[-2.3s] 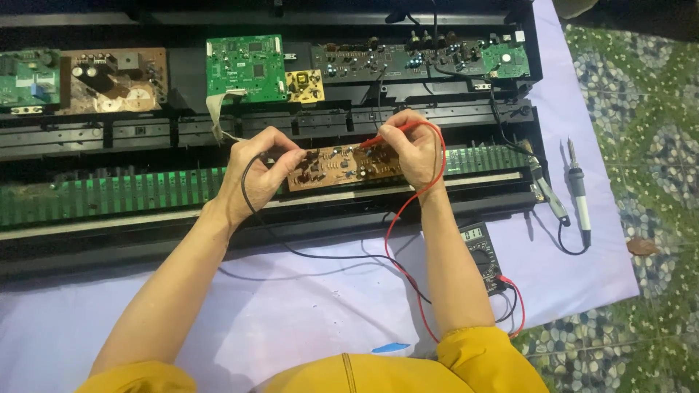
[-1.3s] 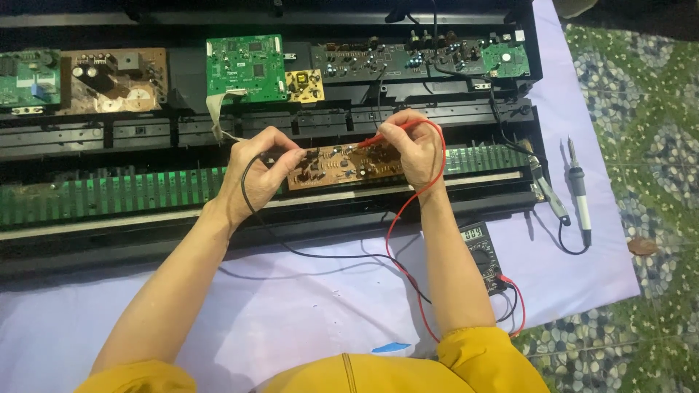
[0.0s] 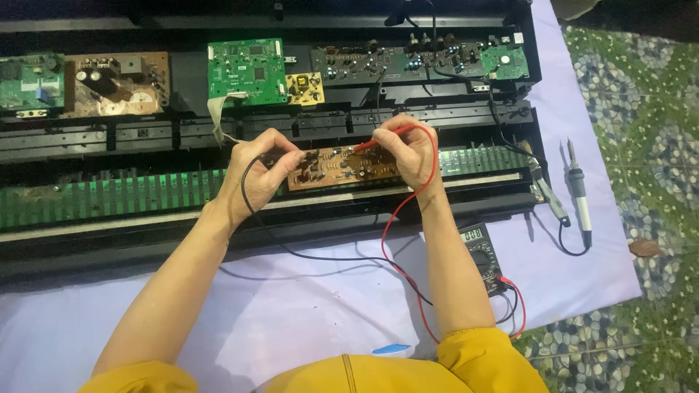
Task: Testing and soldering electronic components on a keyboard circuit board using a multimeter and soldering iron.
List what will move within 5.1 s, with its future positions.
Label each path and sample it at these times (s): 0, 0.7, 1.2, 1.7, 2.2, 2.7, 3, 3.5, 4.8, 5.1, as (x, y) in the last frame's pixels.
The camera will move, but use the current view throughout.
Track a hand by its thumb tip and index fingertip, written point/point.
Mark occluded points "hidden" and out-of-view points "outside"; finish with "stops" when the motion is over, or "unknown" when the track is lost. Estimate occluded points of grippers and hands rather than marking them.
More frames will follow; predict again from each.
red multimeter probe: (374, 142) (378, 141) (386, 137) (385, 138) (399, 136) (404, 140) (397, 142) (401, 141) (409, 140) (408, 140)
right hand: (374, 131)/(377, 137) (379, 128)/(380, 137) (389, 121)/(386, 134) (391, 121)/(388, 135) (413, 111)/(400, 130) (417, 113)/(404, 136) (408, 114)/(400, 139) (414, 114)/(402, 136) (427, 111)/(412, 133) (424, 112)/(410, 134)

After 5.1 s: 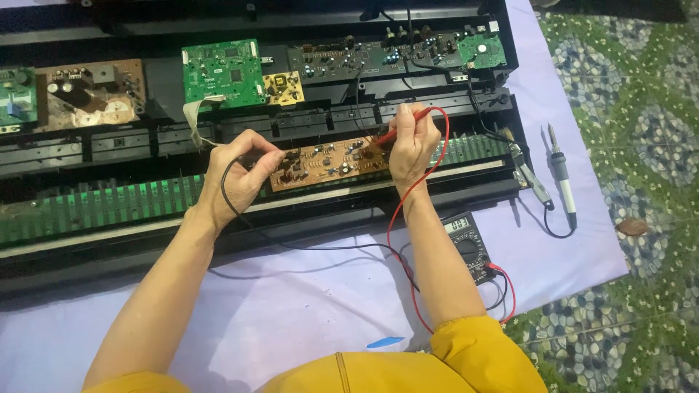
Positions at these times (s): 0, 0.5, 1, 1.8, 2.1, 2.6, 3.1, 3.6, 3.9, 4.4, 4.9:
red multimeter probe: (392, 133) (391, 134) (389, 132) (375, 141) stops
right hand: (406, 104)/(394, 126) (404, 104)/(390, 128) (400, 104)/(388, 128) (374, 117)/(375, 139) (370, 118)/(370, 136) (371, 117)/(369, 138) stops

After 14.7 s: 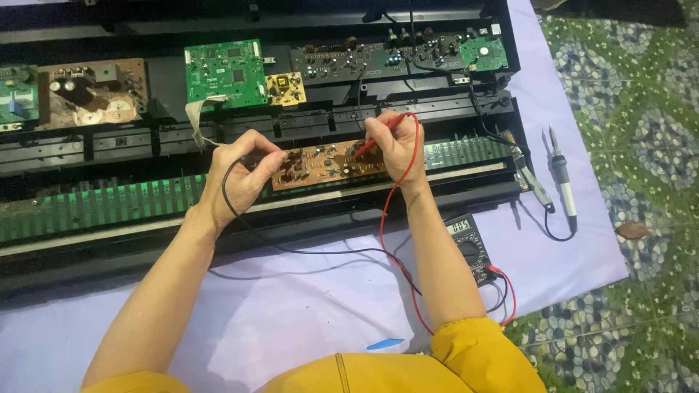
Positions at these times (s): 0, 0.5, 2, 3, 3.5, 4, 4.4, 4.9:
red multimeter probe: (371, 141) (371, 140) (351, 154) stops
right hand: (369, 118)/(370, 138) (370, 116)/(370, 137) (339, 136)/(346, 152) (329, 139)/(342, 154) (331, 134)/(342, 154) (337, 129)/(344, 153) (331, 132)/(338, 154) (337, 127)/(345, 151)

